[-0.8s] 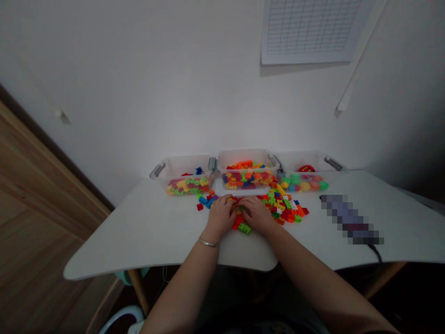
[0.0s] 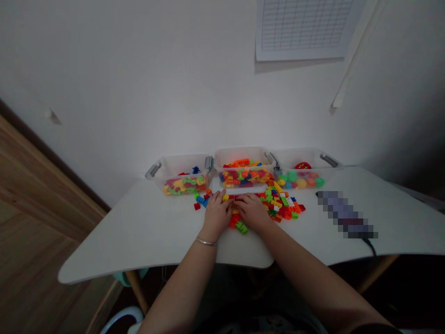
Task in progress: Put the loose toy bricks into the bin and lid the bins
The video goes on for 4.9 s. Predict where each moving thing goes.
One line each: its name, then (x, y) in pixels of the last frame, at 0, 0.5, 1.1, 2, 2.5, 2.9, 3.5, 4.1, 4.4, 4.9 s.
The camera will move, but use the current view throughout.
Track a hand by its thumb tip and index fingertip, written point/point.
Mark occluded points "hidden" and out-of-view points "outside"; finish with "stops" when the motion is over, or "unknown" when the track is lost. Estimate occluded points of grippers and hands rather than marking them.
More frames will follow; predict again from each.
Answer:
light green toy piece: hidden hidden hidden hidden hidden (225, 196) (190, 158) hidden hidden hidden
left hand: (229, 207)/(233, 201) (228, 206)/(229, 195) (223, 205)/(226, 196) (231, 209)/(235, 198) (237, 208)/(239, 205) (224, 197)/(223, 192) (191, 160)/(191, 157) (190, 164)/(188, 159) (200, 173)/(202, 164) (226, 200)/(228, 191)
right hand: (238, 207)/(233, 204) (242, 203)/(242, 204) (243, 201)/(244, 202) (245, 208)/(243, 204) (242, 210)/(236, 207) (241, 211)/(238, 207) stops

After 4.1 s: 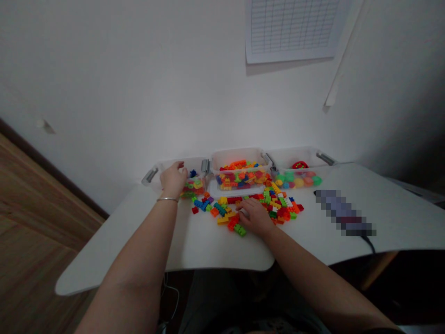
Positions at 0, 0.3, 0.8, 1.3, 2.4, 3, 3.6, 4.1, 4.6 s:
yellow brick: (222, 200) (222, 200) (222, 200) (222, 200) (218, 157) hidden hidden hidden hidden
left hand: (186, 168)/(184, 163) (195, 177)/(197, 168) (223, 204)/(224, 194) (223, 207)/(223, 205) (221, 161)/(219, 152) (228, 164)/(229, 160) (226, 175)/(227, 171) (215, 197)/(216, 196) (212, 202)/(209, 194)

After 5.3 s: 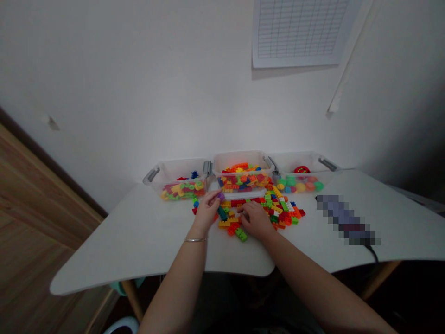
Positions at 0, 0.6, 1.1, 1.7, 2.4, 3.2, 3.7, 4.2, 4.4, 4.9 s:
purple toy piece: (221, 196) (220, 180) (225, 159) hidden hidden hidden hidden hidden hidden hidden
left hand: (220, 198)/(221, 190) (220, 182)/(214, 180) (226, 159)/(223, 159) (220, 164)/(221, 157) (235, 212)/(237, 203) (230, 213)/(234, 211) (229, 212)/(233, 212) (228, 211)/(231, 211) stops
right hand: (243, 215)/(239, 214) (244, 215)/(239, 214) (245, 215)/(240, 214) (245, 215)/(240, 214) (246, 211)/(238, 205) (242, 212)/(239, 213) (243, 213)/(239, 212) (256, 170)/(256, 169) (252, 165)/(251, 164) (250, 166)/(247, 168)

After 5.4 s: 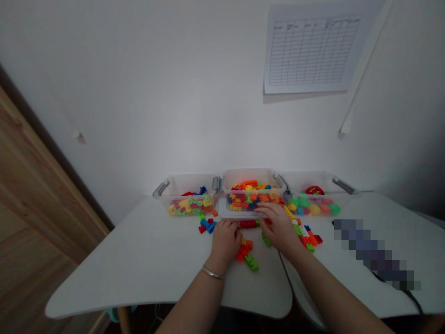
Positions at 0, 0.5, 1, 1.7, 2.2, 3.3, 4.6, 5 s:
small green brick: (258, 223) (258, 223) hidden hidden (273, 201) hidden hidden hidden
long red brick: (249, 225) (249, 225) (249, 225) (249, 225) (249, 225) (249, 225) (254, 233) (265, 214)
right hand: (261, 218)/(255, 211) (263, 240)/(257, 227) (256, 233)/(251, 222) (259, 231)/(252, 225) (271, 205)/(271, 196) (260, 195)/(257, 187) (255, 237)/(254, 235) (264, 218)/(264, 206)

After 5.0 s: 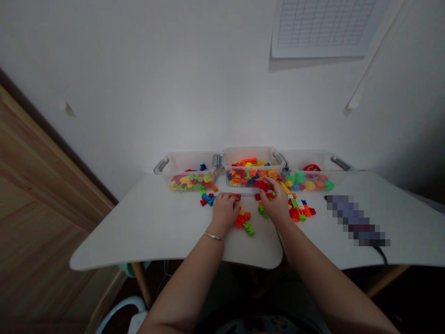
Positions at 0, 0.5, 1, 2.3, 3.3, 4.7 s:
long red brick: (263, 186) (267, 154) hidden hidden hidden hidden
small orange brick: hidden hidden hidden (243, 212) (277, 177) hidden
right hand: (262, 189)/(262, 178) (269, 161)/(270, 155) (266, 161)/(266, 154) (250, 217)/(243, 214) (271, 180)/(271, 172) (243, 204)/(236, 196)

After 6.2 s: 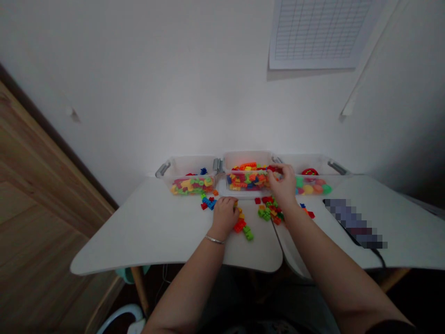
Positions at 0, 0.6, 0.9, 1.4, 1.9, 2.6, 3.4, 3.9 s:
large yellow brick: hidden hidden hidden (237, 204) (237, 204) (241, 205) (268, 176) (268, 160)
right hand: (270, 171)/(270, 169) (263, 162)/(260, 161) (261, 165)/(261, 161) (242, 202)/(233, 198) (244, 207)/(237, 202) (245, 207)/(243, 205) (269, 181)/(270, 173) (271, 163)/(270, 163)

